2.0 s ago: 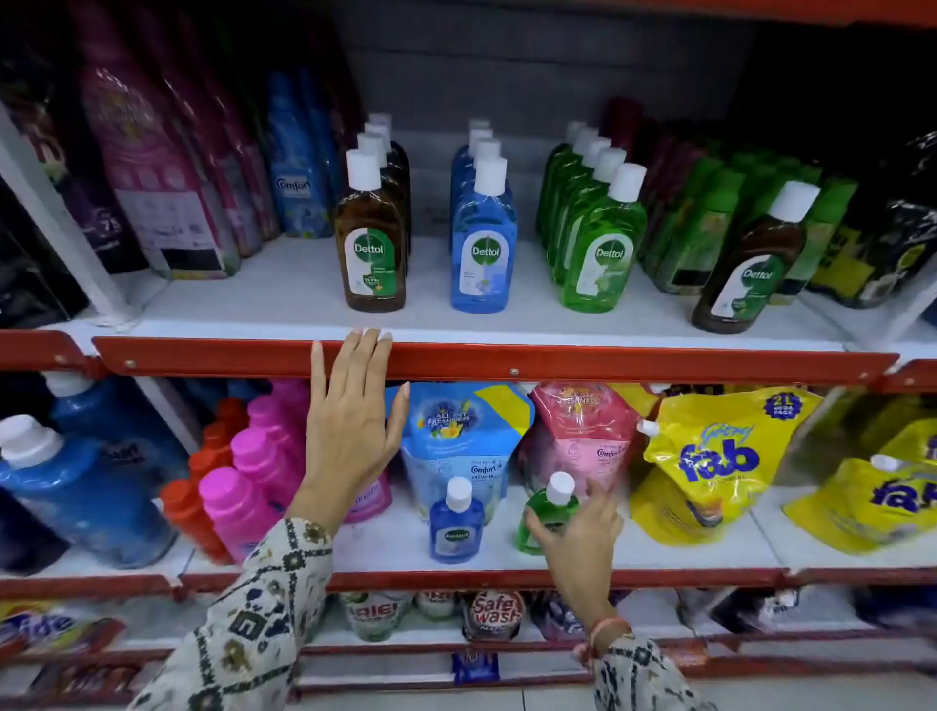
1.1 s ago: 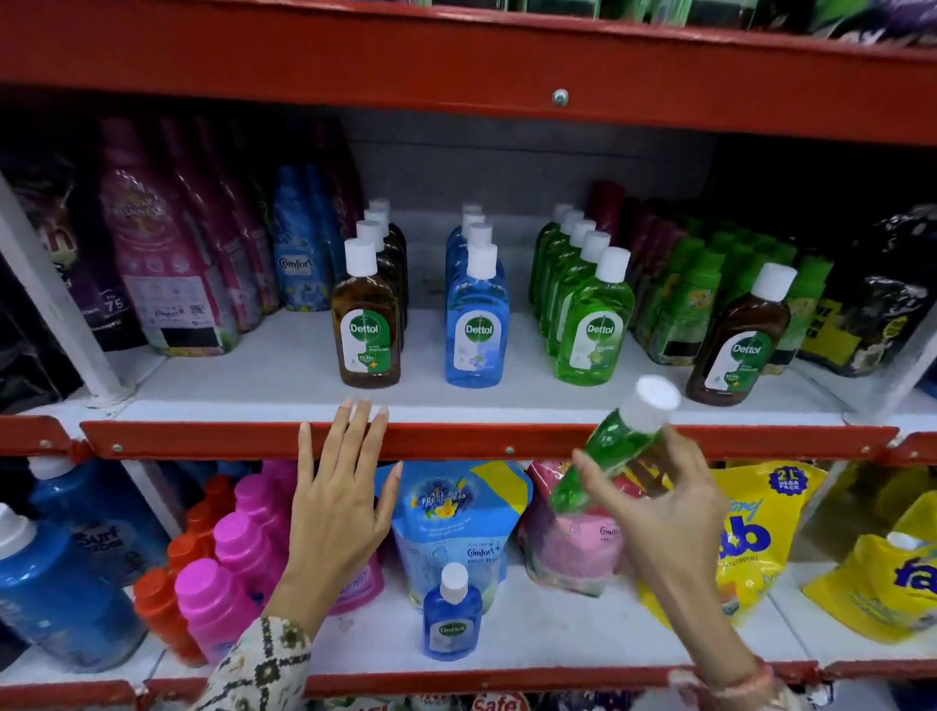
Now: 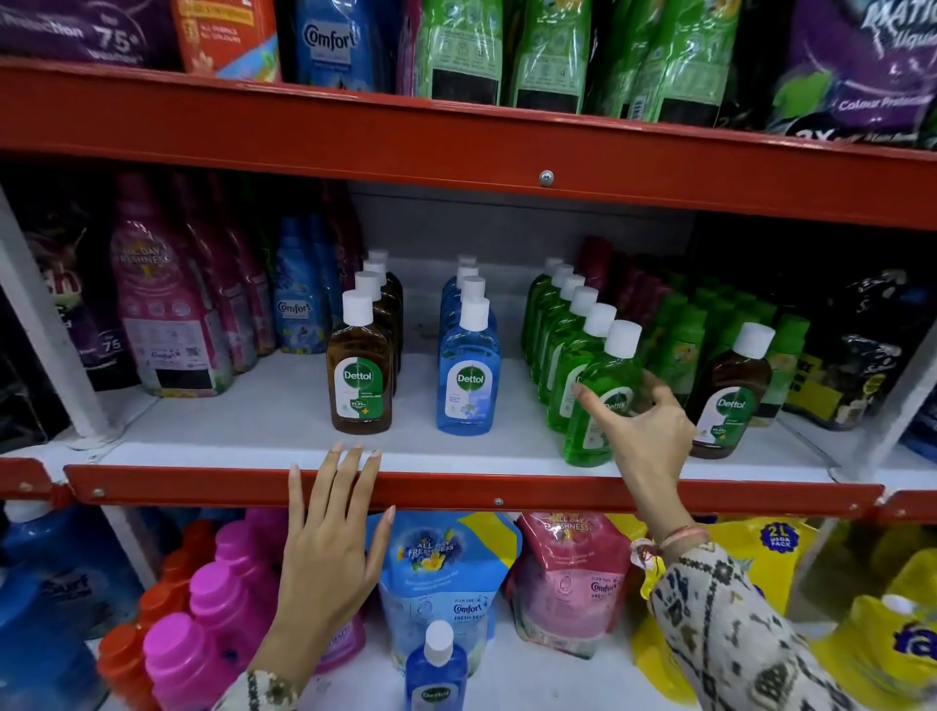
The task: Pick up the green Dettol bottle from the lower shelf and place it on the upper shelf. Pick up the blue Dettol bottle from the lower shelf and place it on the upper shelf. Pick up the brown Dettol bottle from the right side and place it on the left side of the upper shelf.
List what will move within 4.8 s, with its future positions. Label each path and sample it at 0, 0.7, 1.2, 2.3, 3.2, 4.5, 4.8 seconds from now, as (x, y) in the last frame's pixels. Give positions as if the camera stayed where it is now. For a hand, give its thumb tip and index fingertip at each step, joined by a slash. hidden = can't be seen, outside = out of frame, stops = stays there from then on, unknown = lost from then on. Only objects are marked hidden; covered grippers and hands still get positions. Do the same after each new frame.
blue Dettol bottle: (436, 674) (436, 674) (435, 680) (502, 422) (468, 396) stops
brown Dettol bottle: (728, 397) (728, 397) (728, 397) (728, 397) (728, 397) (728, 395) (667, 369)
right hand: (580, 378)/(632, 374) (537, 508)/(582, 479) (393, 699)/(461, 662) (467, 433)/(539, 399) (437, 386)/(503, 373) (688, 399)/(740, 414) (622, 380)/(687, 371)

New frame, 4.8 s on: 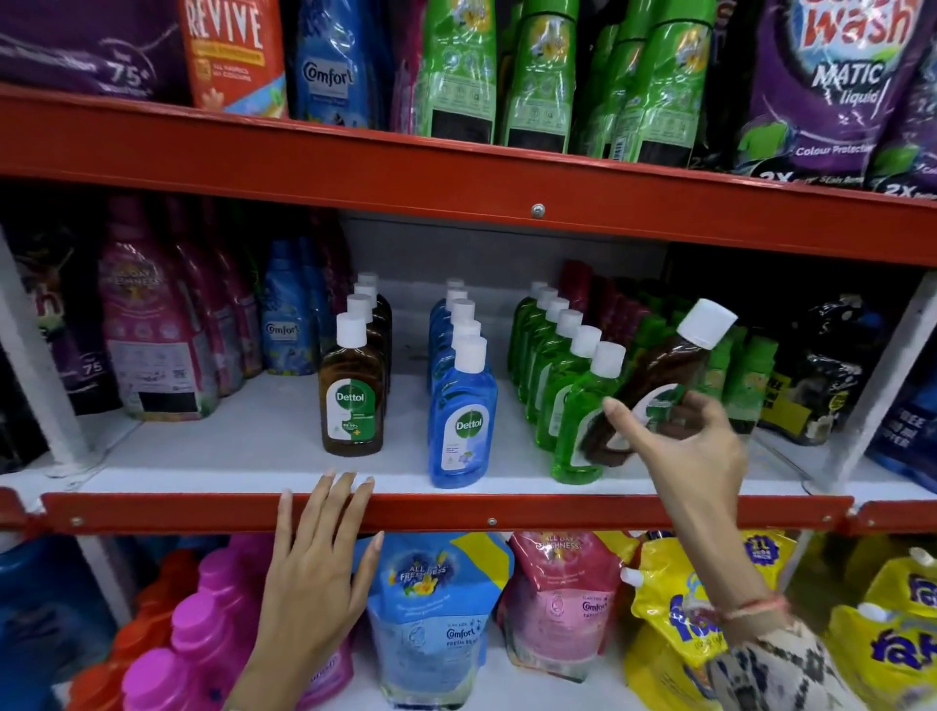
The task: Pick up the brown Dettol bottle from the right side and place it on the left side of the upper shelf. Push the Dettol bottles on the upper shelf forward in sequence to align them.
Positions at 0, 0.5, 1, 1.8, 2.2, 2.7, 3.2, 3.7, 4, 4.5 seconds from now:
brown Dettol bottle: (653, 388) (375, 396) (348, 413) stops
left hand: (376, 535)/(363, 482) (301, 531)/(288, 475) (301, 533)/(289, 483) (280, 442)/(315, 413) (272, 425)/(319, 411) (277, 451)/(312, 434) (450, 437)/(442, 417) (439, 422)/(444, 417) (432, 428)/(436, 414) (555, 434)/(548, 422)
right hand: (612, 400)/(671, 391) (328, 418)/(403, 386) (301, 431)/(381, 417) (351, 439)/(370, 438) (348, 441)/(373, 439) (444, 446)/(438, 451) (485, 473)/(492, 430) (485, 480)/(487, 432) (495, 467)/(500, 430) (632, 436)/(618, 441)

